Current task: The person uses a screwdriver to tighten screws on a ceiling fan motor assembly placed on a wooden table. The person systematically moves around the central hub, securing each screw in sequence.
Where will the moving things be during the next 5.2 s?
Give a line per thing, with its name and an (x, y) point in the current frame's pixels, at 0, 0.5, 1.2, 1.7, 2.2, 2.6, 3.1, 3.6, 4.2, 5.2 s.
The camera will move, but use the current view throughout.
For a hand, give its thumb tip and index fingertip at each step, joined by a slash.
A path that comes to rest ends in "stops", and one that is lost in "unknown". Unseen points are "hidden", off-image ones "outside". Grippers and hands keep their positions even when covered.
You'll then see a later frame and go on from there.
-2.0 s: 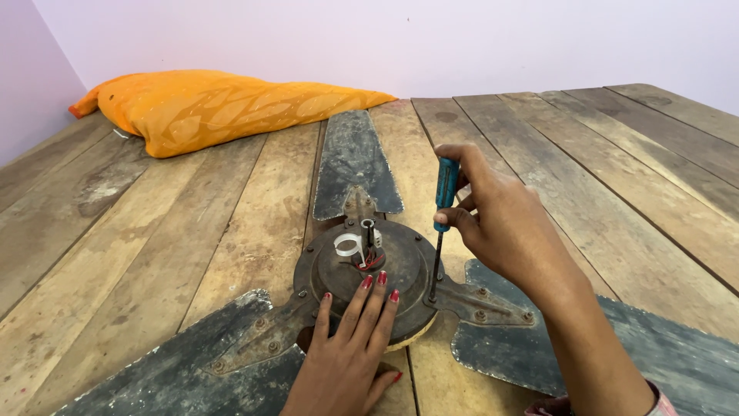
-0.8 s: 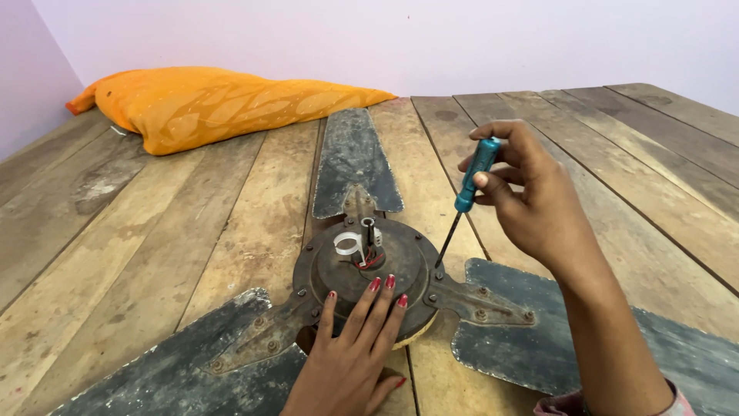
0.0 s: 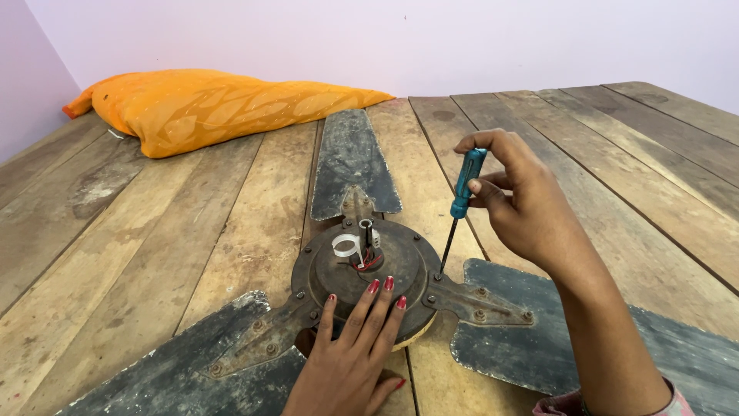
teal-handled screwdriver: (458, 210) (455, 212) (455, 212) (453, 213) (444, 222) (444, 221) (457, 177) (442, 193) (443, 191) (415, 186)
right hand: (469, 185)/(459, 157) (464, 188)/(455, 159) (463, 188)/(452, 159) (458, 192)/(450, 160) (457, 201)/(436, 173) (454, 192)/(445, 168) (464, 158)/(493, 131) (440, 174)/(464, 152) (438, 170)/(466, 150) (410, 165)/(420, 139)

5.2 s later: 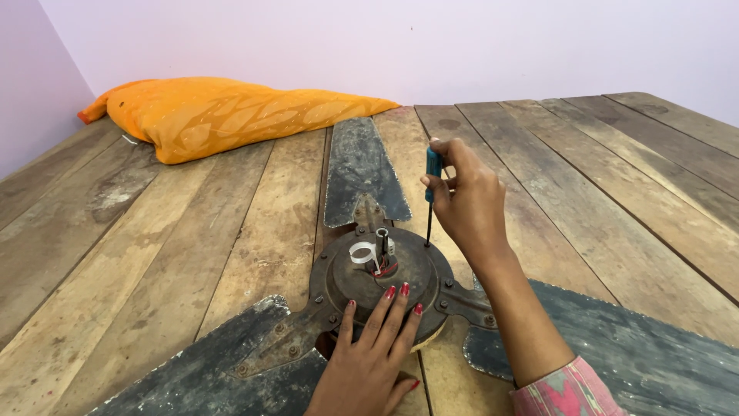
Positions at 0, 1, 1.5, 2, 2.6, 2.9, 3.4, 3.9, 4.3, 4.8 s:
teal-handled screwdriver: (431, 195) (429, 174) (412, 177) (383, 161) (388, 170) (391, 168) (393, 167) (393, 169) (396, 167) (390, 170)
left hand: (424, 386)/(414, 314) (423, 388)/(413, 317) (427, 385)/(413, 314) (411, 343)/(412, 319) (410, 338)/(417, 319) (409, 344)/(413, 327) stops
right hand: (425, 175)/(435, 152) (449, 165)/(472, 128) (421, 165)/(426, 128) (383, 143)/(381, 113) (386, 154)/(385, 128) (390, 152)/(389, 124) (396, 152)/(386, 128) (398, 155)/(385, 140) (400, 154)/(387, 140) (396, 158)/(371, 136)

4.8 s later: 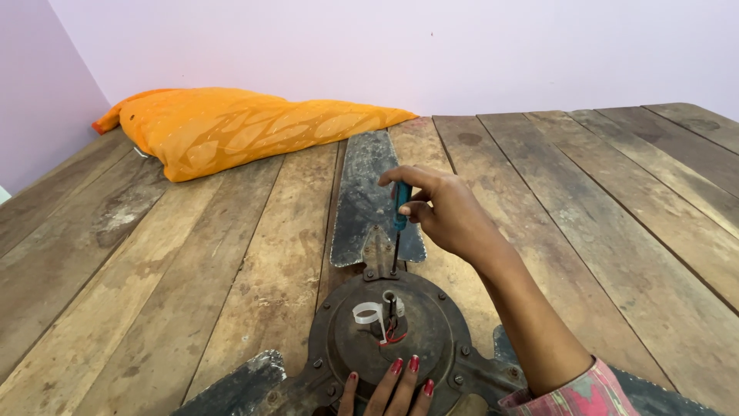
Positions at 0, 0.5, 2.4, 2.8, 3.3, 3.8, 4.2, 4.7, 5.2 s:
teal-handled screwdriver: (401, 224) (396, 227) (381, 228) (370, 229) (365, 230) (365, 230) (365, 236) (323, 260) (329, 262)
left hand: (422, 407)/(425, 388) (422, 408)/(426, 387) (434, 407)/(430, 389) (433, 405)/(428, 386) (434, 403)/(431, 386) (429, 402)/(427, 386) outside/(426, 387) outside/(428, 393) outside/(427, 390)
right hand: (407, 211)/(381, 187) (391, 211)/(383, 182) (387, 219)/(379, 190) (369, 221)/(370, 179) (369, 223)/(356, 178) (363, 223)/(364, 177) (364, 223)/(366, 176) (325, 254)/(322, 203) (330, 255)/(328, 203)

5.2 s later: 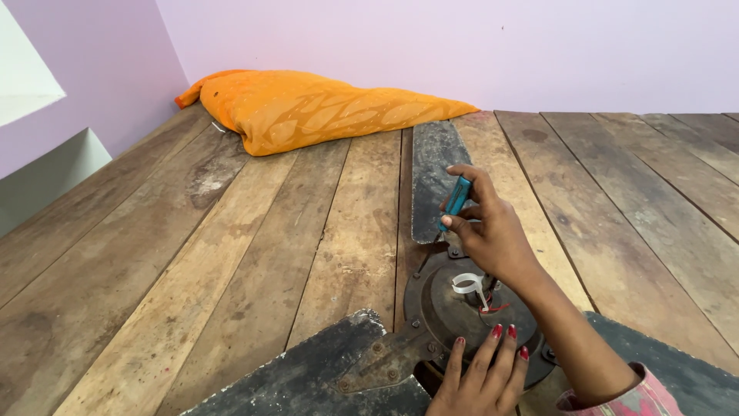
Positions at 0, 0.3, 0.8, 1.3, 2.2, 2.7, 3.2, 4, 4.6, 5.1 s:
teal-handled screwdriver: (445, 225) (444, 224) (437, 225) (434, 224) (426, 223) (431, 222) (429, 224) (442, 224) (571, 248) (584, 274)
left hand: (515, 385)/(516, 355) (515, 384)/(517, 355) (517, 384)/(517, 355) (516, 387)/(513, 357) (512, 388)/(511, 356) (514, 388)/(515, 354) (515, 387)/(514, 357) (512, 394)/(516, 352) outside/(517, 354) outside/(513, 352)
right hand: (445, 220)/(451, 172) (442, 219)/(452, 170) (428, 220)/(444, 169) (412, 220)/(440, 168) (416, 208)/(428, 174) (420, 195)/(441, 174) (422, 208)/(426, 161) (432, 211)/(460, 179) (581, 232)/(612, 179) (570, 258)/(579, 214)

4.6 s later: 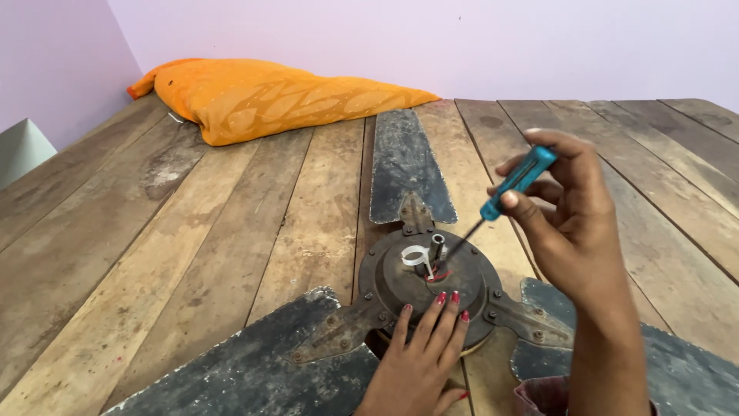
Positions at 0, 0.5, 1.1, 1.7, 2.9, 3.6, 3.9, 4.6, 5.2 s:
teal-handled screwdriver: (492, 209) (511, 237) (519, 234) (520, 234) (534, 218) (519, 247) stops
right hand: (500, 194)/(524, 143) (498, 223)/(506, 182) (507, 220)/(514, 182) (506, 220)/(523, 179) (544, 199)/(557, 164) (507, 235)/(510, 189) (504, 234)/(509, 189) (504, 232)/(509, 186) (510, 239)/(506, 195)

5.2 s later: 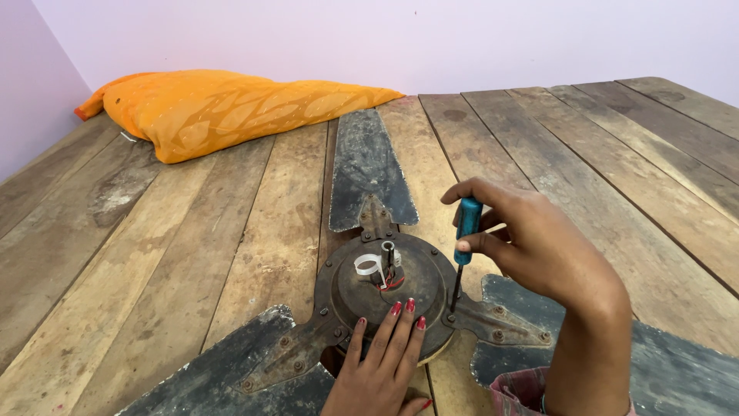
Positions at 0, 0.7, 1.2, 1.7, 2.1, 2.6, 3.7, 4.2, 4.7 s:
teal-handled screwdriver: (463, 254) (465, 261) (464, 244) (449, 261) (462, 259) (464, 265) (460, 264) (467, 252) (456, 259)
right hand: (449, 245)/(443, 199) (460, 248)/(444, 206) (474, 236)/(444, 205) (448, 250)/(427, 208) (455, 244)/(434, 206) (461, 252)/(434, 214) (441, 250)/(460, 218) (445, 236)/(472, 192) (440, 246)/(433, 203)

